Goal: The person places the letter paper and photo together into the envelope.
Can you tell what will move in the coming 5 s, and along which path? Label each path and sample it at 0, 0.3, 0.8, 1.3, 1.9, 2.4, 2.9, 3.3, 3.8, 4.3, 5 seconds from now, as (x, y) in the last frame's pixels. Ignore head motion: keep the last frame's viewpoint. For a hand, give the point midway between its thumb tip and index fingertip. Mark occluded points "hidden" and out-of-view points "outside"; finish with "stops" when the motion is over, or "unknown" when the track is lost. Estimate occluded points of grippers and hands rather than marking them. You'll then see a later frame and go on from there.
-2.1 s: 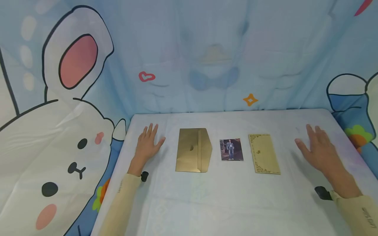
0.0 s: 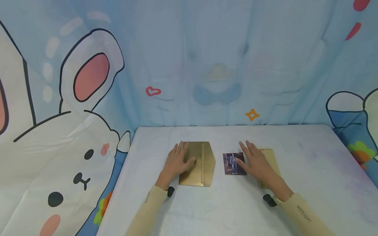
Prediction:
right hand: (248, 150) (243, 152) (233, 155) (222, 157) (214, 162) stops

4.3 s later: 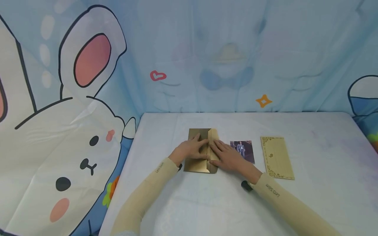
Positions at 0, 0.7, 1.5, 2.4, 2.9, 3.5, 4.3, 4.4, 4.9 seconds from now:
right hand: (221, 151) (221, 152) (221, 152) (222, 151) (224, 150) (239, 146) (253, 147) stops

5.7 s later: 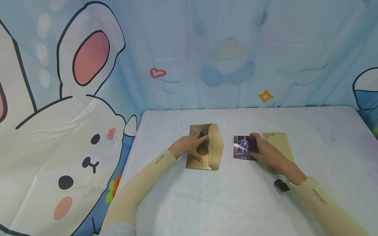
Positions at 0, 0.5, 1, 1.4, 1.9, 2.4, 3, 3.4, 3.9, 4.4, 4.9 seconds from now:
small purple photo: (245, 147) (243, 149) (240, 149) (235, 149) (230, 149) (224, 148) (218, 148) (215, 148) (212, 149) stops
right hand: (258, 143) (260, 142) (257, 141) (253, 141) (247, 140) (241, 140) (235, 140) (232, 140) (229, 140) (226, 141) (224, 141)

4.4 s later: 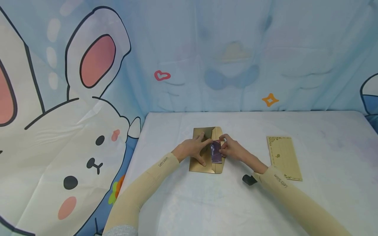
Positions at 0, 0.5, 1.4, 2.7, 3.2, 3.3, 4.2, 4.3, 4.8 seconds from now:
right hand: (229, 144) (227, 144) (223, 143) (245, 142) (267, 143) (272, 143) (291, 145) (292, 145) (295, 142)

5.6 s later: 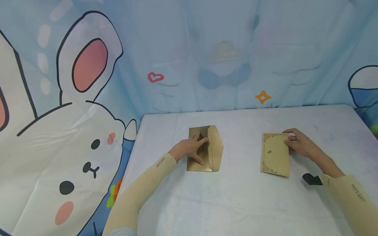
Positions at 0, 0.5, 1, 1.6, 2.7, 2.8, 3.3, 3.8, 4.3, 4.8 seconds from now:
cream letter paper with ornate border: (275, 154) (273, 152) (266, 152) (258, 151) (237, 149) (236, 149) (228, 149) (222, 149) (219, 148) (219, 147)
right hand: (290, 135) (289, 135) (283, 133) (274, 132) (253, 130) (250, 131) (242, 131) (237, 130) (234, 130) (232, 129)

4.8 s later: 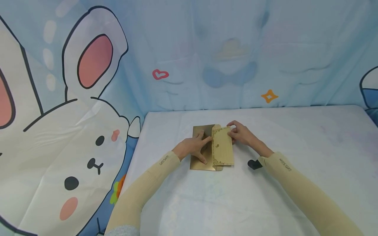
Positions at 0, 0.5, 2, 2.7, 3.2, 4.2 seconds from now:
cream letter paper with ornate border: (223, 147) (222, 147) (215, 147) (214, 147) stops
right hand: (237, 128) (237, 129) (230, 135) (228, 144) (226, 144) (223, 144)

